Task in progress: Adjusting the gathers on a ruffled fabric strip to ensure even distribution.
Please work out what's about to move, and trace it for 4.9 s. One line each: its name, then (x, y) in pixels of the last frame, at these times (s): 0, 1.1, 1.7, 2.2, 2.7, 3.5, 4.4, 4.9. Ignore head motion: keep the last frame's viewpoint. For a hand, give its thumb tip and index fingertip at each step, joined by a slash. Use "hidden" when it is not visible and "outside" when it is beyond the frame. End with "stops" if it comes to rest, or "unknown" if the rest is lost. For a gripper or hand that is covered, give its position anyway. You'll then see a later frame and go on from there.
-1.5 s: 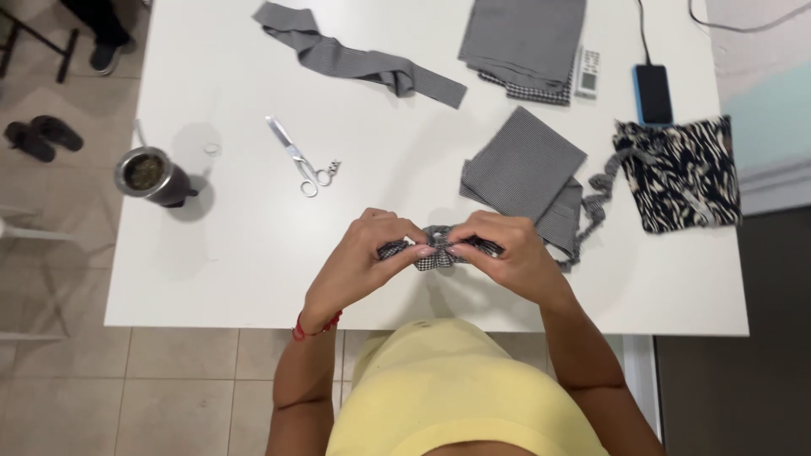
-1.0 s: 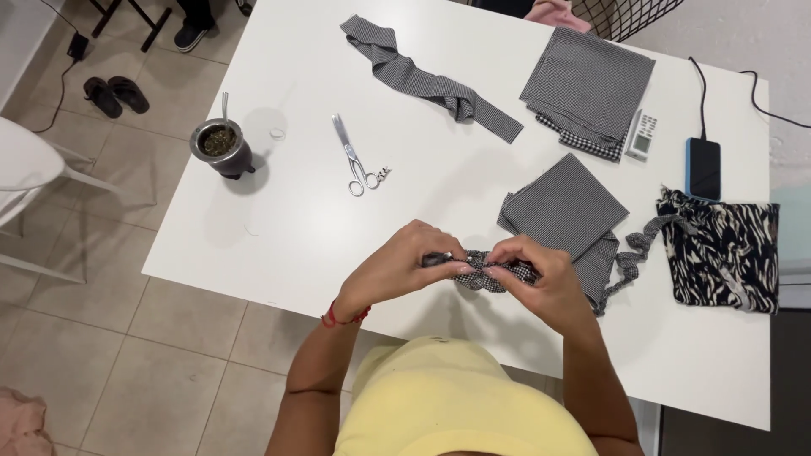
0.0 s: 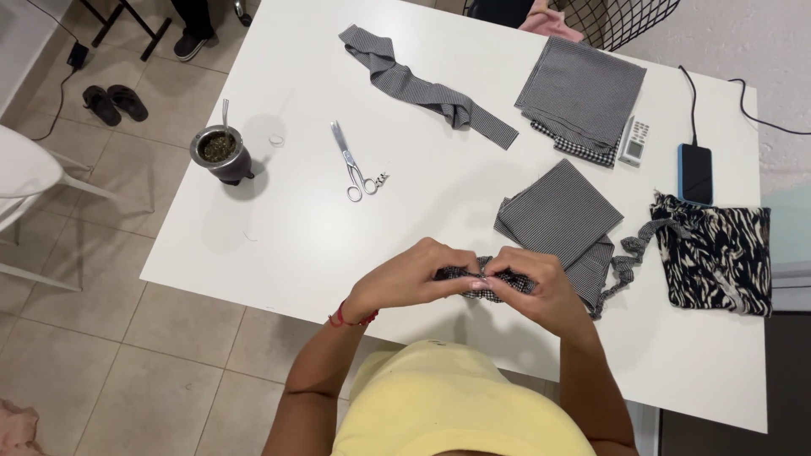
ruffled gingham fabric strip: (482, 286) (484, 296) (484, 292) (475, 290) (474, 284) (495, 272) (488, 288) (491, 283)
left hand: (480, 287)/(470, 289) (468, 294)/(457, 302) (468, 289)/(465, 294) (464, 285)/(464, 283) (452, 266)/(454, 262) (474, 283)/(486, 261) (474, 299)/(477, 306) (461, 281)/(461, 290)
right hand: (486, 278)/(484, 281) (492, 277)/(475, 287) (473, 291)/(476, 293) (488, 281)/(478, 287) (485, 285)/(478, 284) (504, 274)/(504, 271) (506, 286)/(504, 284) (517, 280)/(517, 277)

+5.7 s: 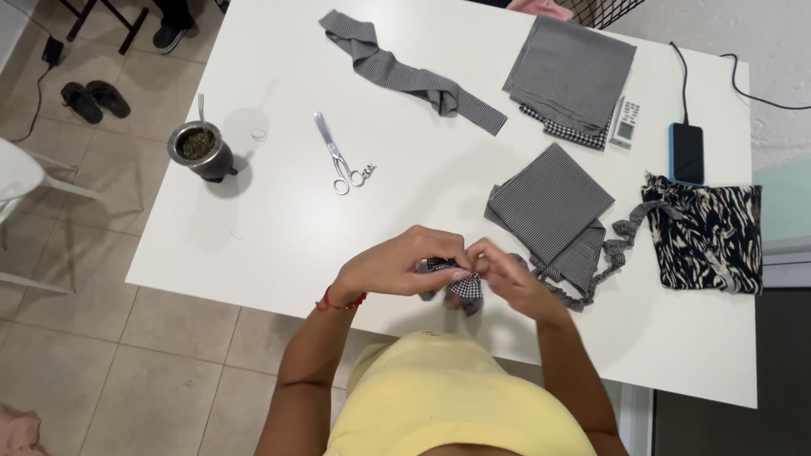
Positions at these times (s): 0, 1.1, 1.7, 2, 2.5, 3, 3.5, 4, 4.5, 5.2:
ruffled gingham fabric strip: (466, 289) (478, 265) (460, 269) (469, 273) (466, 262) (433, 249) (382, 261) (374, 265) (378, 251) (379, 242)
left hand: (461, 276)/(463, 282) (434, 264)/(433, 256) (458, 289)/(460, 254) (462, 281)/(467, 263) (442, 269)/(445, 258) (380, 249)/(386, 242) (351, 262)/(353, 243) (337, 252)/(334, 250) (342, 256)/(342, 231) (346, 248)/(349, 227)
right hand: (488, 281)/(465, 269) (504, 266)/(503, 269) (469, 271)/(467, 271) (469, 273)/(466, 274) (474, 258)/(470, 262) (440, 244)/(436, 249) (364, 256)/(362, 255) (349, 264)/(344, 258) (356, 243)/(350, 241) (354, 238)/(353, 229)

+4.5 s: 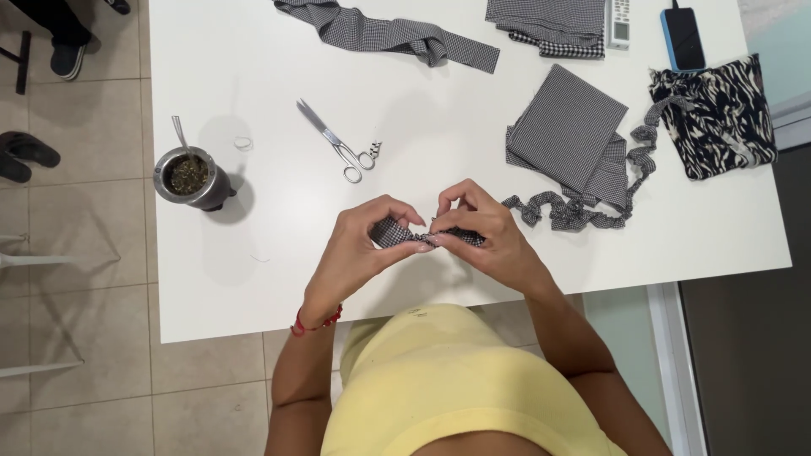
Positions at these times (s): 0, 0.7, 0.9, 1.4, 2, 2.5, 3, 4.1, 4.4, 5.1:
ruffled gingham fabric strip: (464, 236) (461, 226) (469, 226) (453, 229) (471, 215) (476, 210) (468, 195) (446, 208) (452, 208) (481, 214)
left hand: (429, 252)/(420, 226) (429, 242)/(425, 220) (408, 226)/(405, 220) (362, 209)/(359, 214) (314, 245)/(313, 248) (303, 248)/(305, 250) (315, 211)/(312, 200) (440, 239)/(439, 213) (435, 237)/(436, 216) (445, 236)/(449, 218)
right hand: (435, 234)/(428, 234) (430, 229)/(426, 221) (442, 232)/(439, 220) (469, 222)/(461, 224) (426, 243)/(425, 236) (422, 234)/(422, 230) (416, 209)/(419, 203) (438, 214)/(437, 203) (457, 216)/(457, 200) (493, 209)/(493, 204)

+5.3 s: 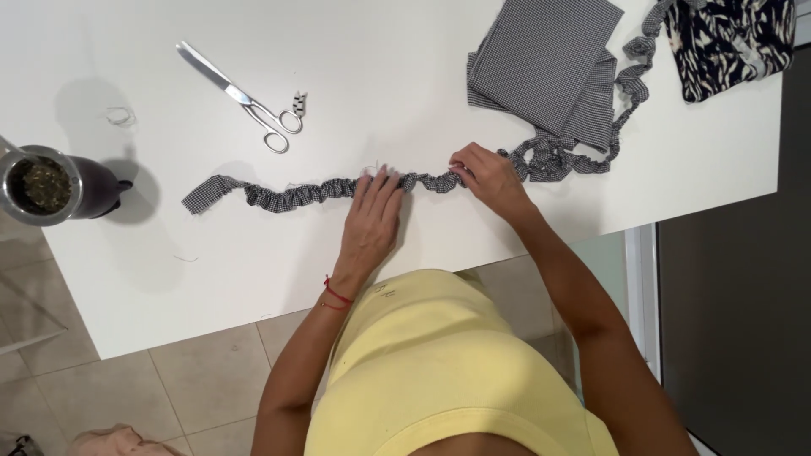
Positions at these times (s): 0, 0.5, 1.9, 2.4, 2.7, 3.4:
ruffled gingham fabric strip: (441, 184) (453, 185) (490, 183) (489, 187) (499, 186) (518, 183)
left hand: (397, 204)/(404, 188) (438, 222)/(448, 199) (485, 214)/(482, 187) (485, 217)/(477, 187) (482, 213)/(476, 183) (515, 217)/(525, 191)
right hand: (452, 168)/(452, 162) (458, 174)/(460, 164) (500, 184)/(507, 195) (508, 187)/(512, 174) (527, 187)/(520, 173) (535, 187)/(528, 177)

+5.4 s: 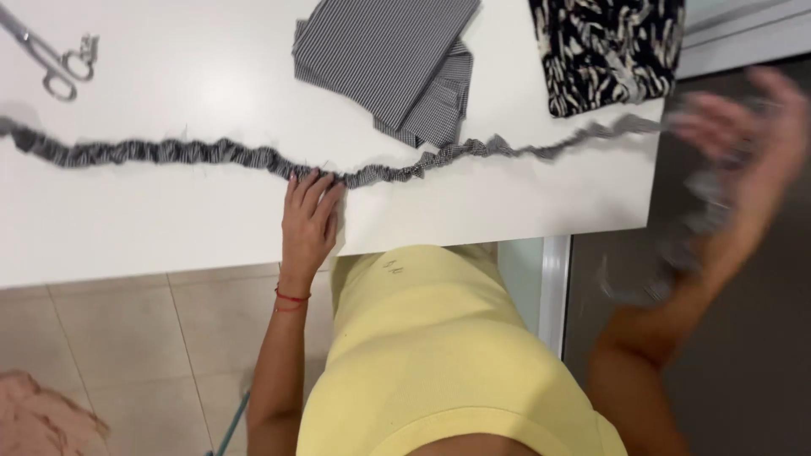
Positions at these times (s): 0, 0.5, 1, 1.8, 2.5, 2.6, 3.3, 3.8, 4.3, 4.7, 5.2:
ruffled gingham fabric strip: (367, 176) (375, 174) (388, 173) (413, 183) (442, 194) (445, 197) (459, 201) (456, 198) (460, 194) (463, 185) (459, 199)
left hand: (330, 202)/(341, 184) (349, 206)/(351, 183) (377, 207)/(370, 179) (434, 186)/(430, 163) (434, 192)/(445, 194) (434, 192)/(445, 196) (446, 202)/(459, 199) (435, 201)/(451, 195) (444, 195)/(458, 190) (444, 200)/(450, 186) (439, 188)/(451, 199)
right hand: (753, 125)/(754, 81) (405, 182)/(401, 163) (430, 174)/(427, 170) (438, 183)/(437, 174) (475, 176)/(474, 180) (477, 177)/(474, 182) (495, 174)/(488, 176) (505, 167)/(501, 169) (513, 163)/(509, 166) (516, 160)/(512, 161) (525, 157)/(522, 157)

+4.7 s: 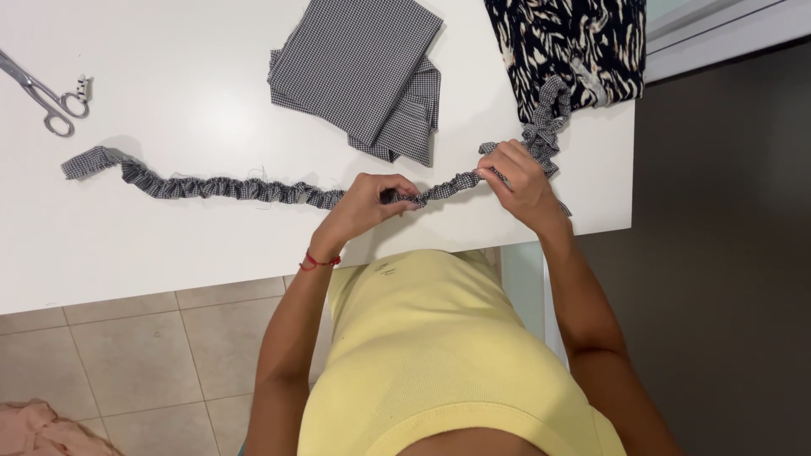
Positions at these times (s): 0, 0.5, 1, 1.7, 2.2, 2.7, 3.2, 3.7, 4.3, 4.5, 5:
ruffled gingham fabric strip: (431, 194) (426, 207) (425, 195) (427, 199) (442, 217) (441, 220) (436, 227) (436, 227) (441, 222) stops
left hand: (413, 209)/(419, 195) (404, 198)/(420, 208) (397, 209)/(398, 206) (400, 226)/(420, 197) (449, 233)/(459, 216) (433, 220)/(432, 229) (431, 213)/(445, 220) (432, 236)/(439, 234) (435, 225)/(452, 221) (449, 226)/(460, 219) (435, 220)/(444, 226)
right hand: (478, 167)/(476, 168) (486, 163)/(484, 164) (517, 147)/(509, 158) (523, 150)/(511, 160) (473, 201)/(471, 201) (482, 189)/(463, 198) (455, 214)/(452, 210) (457, 207)/(456, 207) (476, 199)/(468, 198) (465, 204)/(463, 198) (476, 190)/(478, 197)

